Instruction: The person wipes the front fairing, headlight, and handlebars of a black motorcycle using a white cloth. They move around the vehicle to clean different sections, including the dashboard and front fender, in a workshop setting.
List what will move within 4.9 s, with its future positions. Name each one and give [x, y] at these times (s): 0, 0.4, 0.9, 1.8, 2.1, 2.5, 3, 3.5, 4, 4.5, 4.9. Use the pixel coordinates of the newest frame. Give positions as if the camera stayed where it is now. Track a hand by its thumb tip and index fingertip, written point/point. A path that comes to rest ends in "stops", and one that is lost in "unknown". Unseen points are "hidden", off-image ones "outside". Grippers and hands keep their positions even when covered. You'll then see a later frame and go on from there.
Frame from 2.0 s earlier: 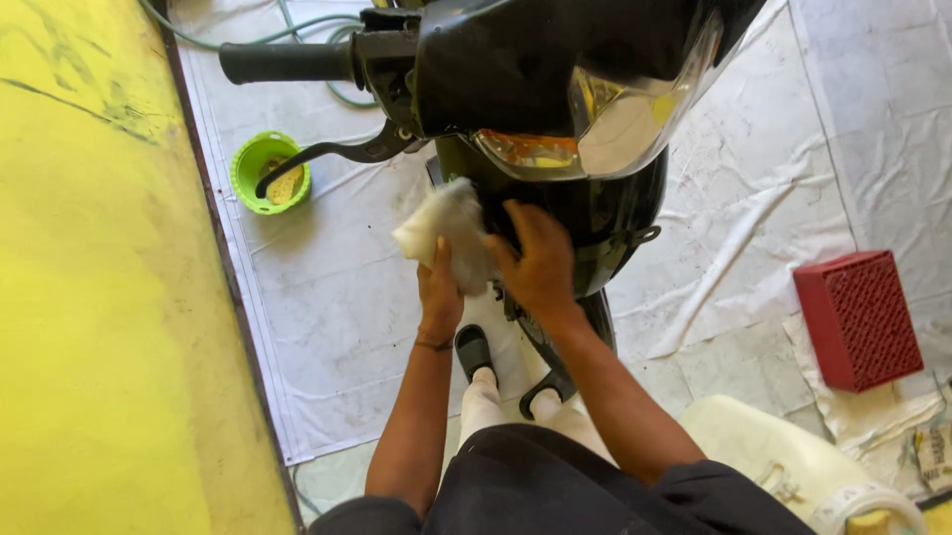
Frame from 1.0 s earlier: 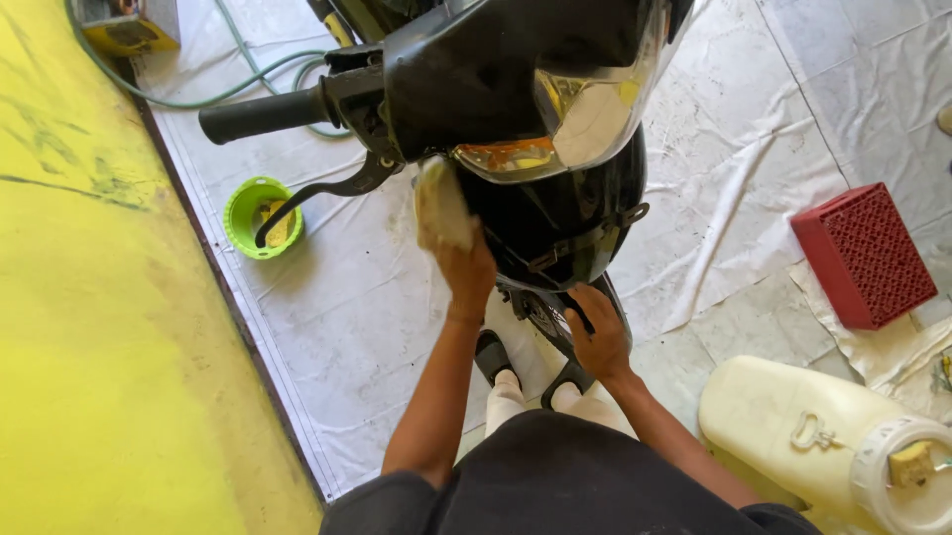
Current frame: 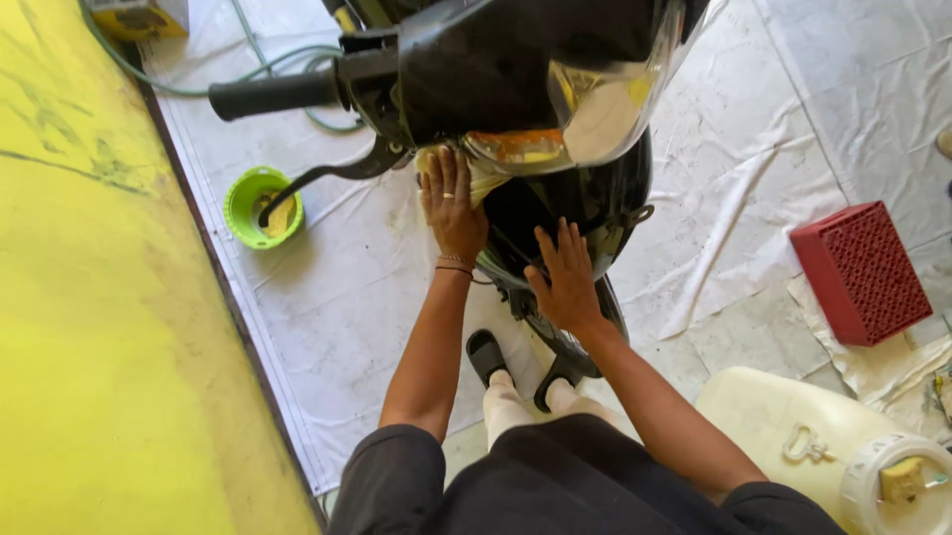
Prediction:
white cloth: [449, 169] [520, 327] [507, 269] [670, 262] [637, 100] [614, 292] [592, 277] [622, 284] [589, 280] [581, 313] [591, 398]
left hand: [478, 191]/[466, 161] [515, 330]/[519, 310] [533, 284]/[514, 256] [636, 270]/[609, 246] [616, 204]/[591, 166] [621, 208]/[593, 165] [620, 207]/[594, 163] [580, 331]/[572, 341] [567, 324]/[541, 337] [566, 316]/[543, 332] [543, 346]/[538, 344]
right hand: [527, 273]/[538, 233] [530, 277]/[538, 234] [543, 284]/[546, 240] [672, 262]/[662, 256] [626, 121]/[651, 79] [613, 303]/[615, 266] [582, 302]/[582, 270] [619, 294]/[615, 294] [581, 293]/[583, 271] [582, 337]/[581, 304] [597, 400]/[597, 392]

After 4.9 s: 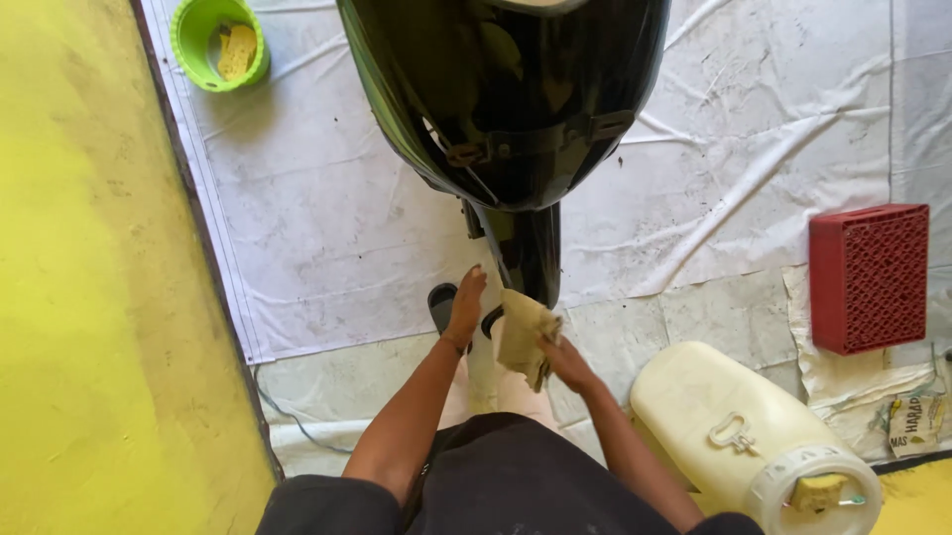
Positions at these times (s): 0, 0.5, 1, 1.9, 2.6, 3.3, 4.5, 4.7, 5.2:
white cloth: [525, 334] [406, 238] [515, 248] [534, 268] [492, 220] [334, 84] [362, 143] [294, 125] outside
left hand: [479, 267]/[481, 264] [413, 221]/[433, 239] [530, 278]/[523, 247] [553, 290]/[558, 265] [484, 173]/[489, 192] [361, 78]/[372, 88] [364, 126]/[395, 145] [263, 83]/[299, 103] outside
right hand: [528, 339]/[535, 330] [520, 241]/[529, 227] [547, 213]/[555, 185] [567, 292]/[563, 280] [592, 191]/[590, 172] [539, 165]/[565, 160] [450, 172]/[518, 189] [409, 175]/[475, 189] outside

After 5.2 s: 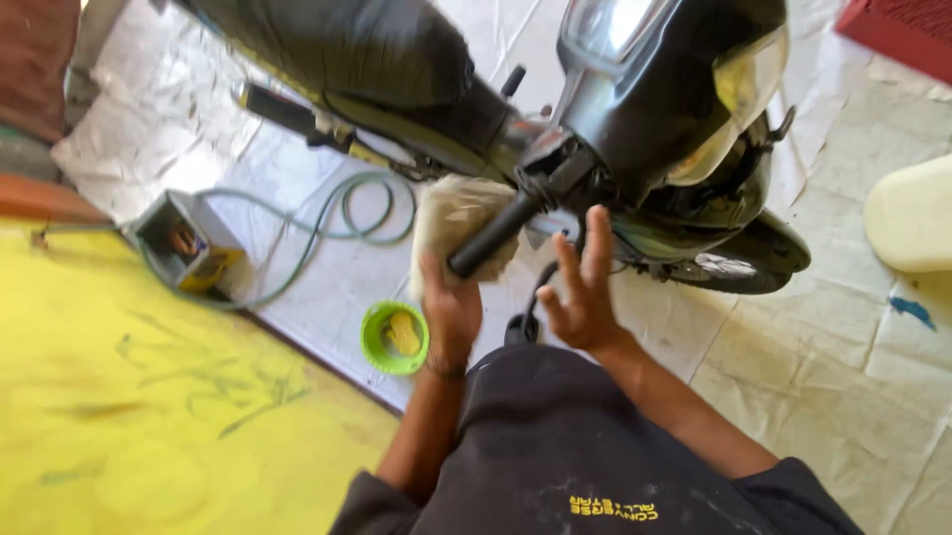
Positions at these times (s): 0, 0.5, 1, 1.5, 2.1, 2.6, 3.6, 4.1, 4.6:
white cloth: [458, 226] [439, 232] [474, 258] [463, 291] [628, 369] [573, 258] [765, 195] [634, 171] [519, 230]
left hand: [424, 247]/[445, 221] [445, 263]/[449, 254] [479, 281]/[482, 279] [450, 324]/[471, 295] [654, 355]/[629, 320] [534, 342]/[532, 270] [523, 367]/[482, 300] [466, 242]/[473, 174] [392, 264]/[408, 194]
right hand: [544, 293]/[557, 231] [564, 267]/[588, 211] [564, 271]/[593, 215] [566, 273]/[608, 226] [675, 346]/[629, 303] [622, 274]/[612, 248] [753, 220]/[774, 180] [645, 208]/[633, 174] [508, 281]/[485, 228]

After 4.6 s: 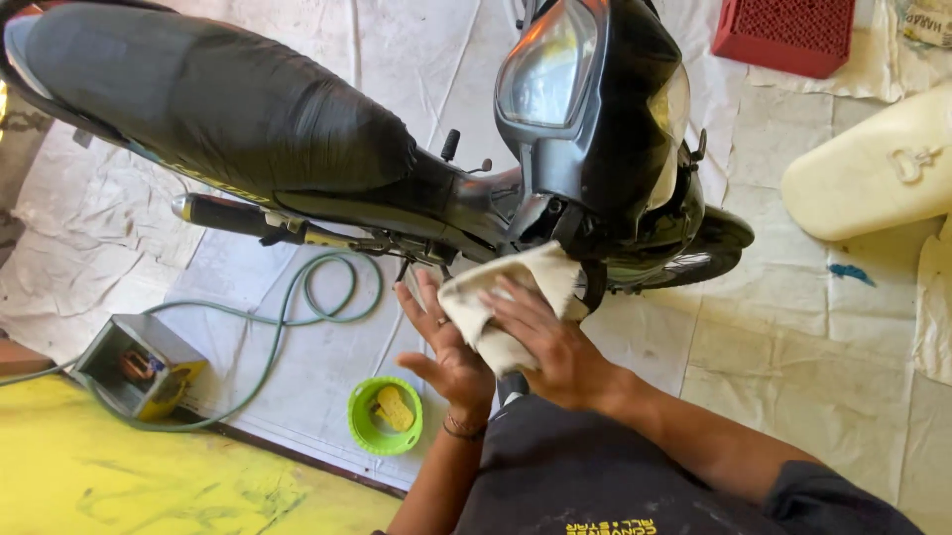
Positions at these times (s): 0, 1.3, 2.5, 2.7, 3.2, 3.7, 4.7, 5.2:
white cloth: [510, 300] [726, 217] [623, 224] [593, 245] [656, 266] [702, 192] [739, 157] [745, 238]
left hand: [396, 364]/[394, 288] [676, 183]/[659, 112] [565, 312]/[560, 295] [541, 291]/[530, 278] [629, 274]/[622, 244] [668, 244]/[665, 219] [720, 120]/[698, 101] [718, 122]/[694, 100]
right hand: [510, 351]/[477, 305] [703, 229]/[675, 235] [631, 240]/[642, 252] [581, 256]/[561, 243] [666, 276]/[659, 252] [678, 197]/[701, 190] [716, 177]/[723, 157] [733, 238]/[736, 244]

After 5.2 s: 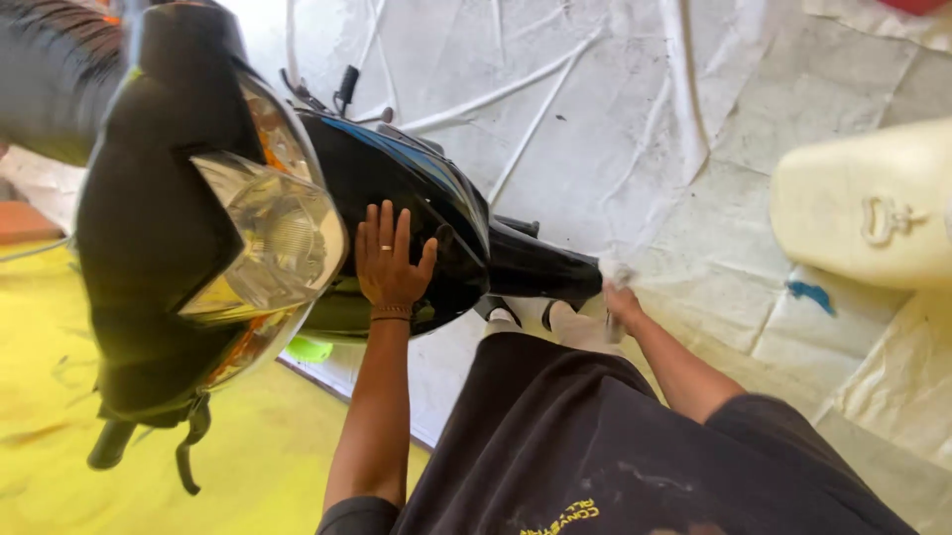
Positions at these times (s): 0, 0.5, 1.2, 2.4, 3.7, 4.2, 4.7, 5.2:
white cloth: [614, 282] [330, 130] [469, 139] [382, 168] [327, 335] [426, 326] [289, 376] [356, 346]
left hand: [439, 240]/[409, 211] [432, 256]/[382, 224] [428, 255]/[384, 219] [367, 327]/[340, 304] [296, 346]/[279, 329] [337, 382]/[314, 352] [251, 380]/[242, 373] [268, 375]/[274, 354]
right hand: [591, 284]/[610, 282] [329, 189]/[305, 164] [444, 158]/[477, 152] [365, 232]/[343, 186] [350, 361]/[299, 352] [441, 360]/[404, 336] [281, 376]/[299, 346] [376, 370]/[329, 360]

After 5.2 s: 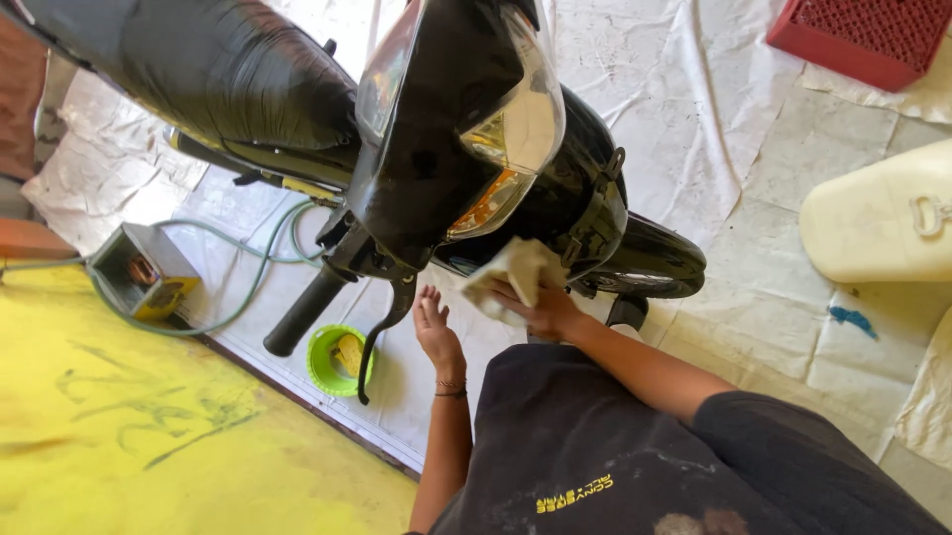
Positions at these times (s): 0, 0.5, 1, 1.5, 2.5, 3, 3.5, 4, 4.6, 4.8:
white cloth: [513, 276] [638, 264] [621, 214] [629, 199] [652, 184] [655, 208] [625, 199] [568, 202] [701, 228] [717, 260]
left hand: [427, 299]/[426, 284] [555, 273]/[551, 252] [627, 213]/[619, 184] [624, 201]/[627, 147] [618, 174]/[633, 139] [611, 177]/[624, 144] [609, 180]/[618, 148] [609, 181]/[617, 151] [620, 172]/[629, 142] [627, 170]/[636, 137]
right hand: [528, 306]/[486, 290] [653, 258]/[643, 267] [600, 217]/[605, 230] [623, 193]/[623, 221] [666, 159]/[646, 190] [652, 231]/[654, 220] [621, 219]/[620, 219] [562, 215]/[554, 199] [707, 270]/[685, 247] [704, 265]/[699, 291]

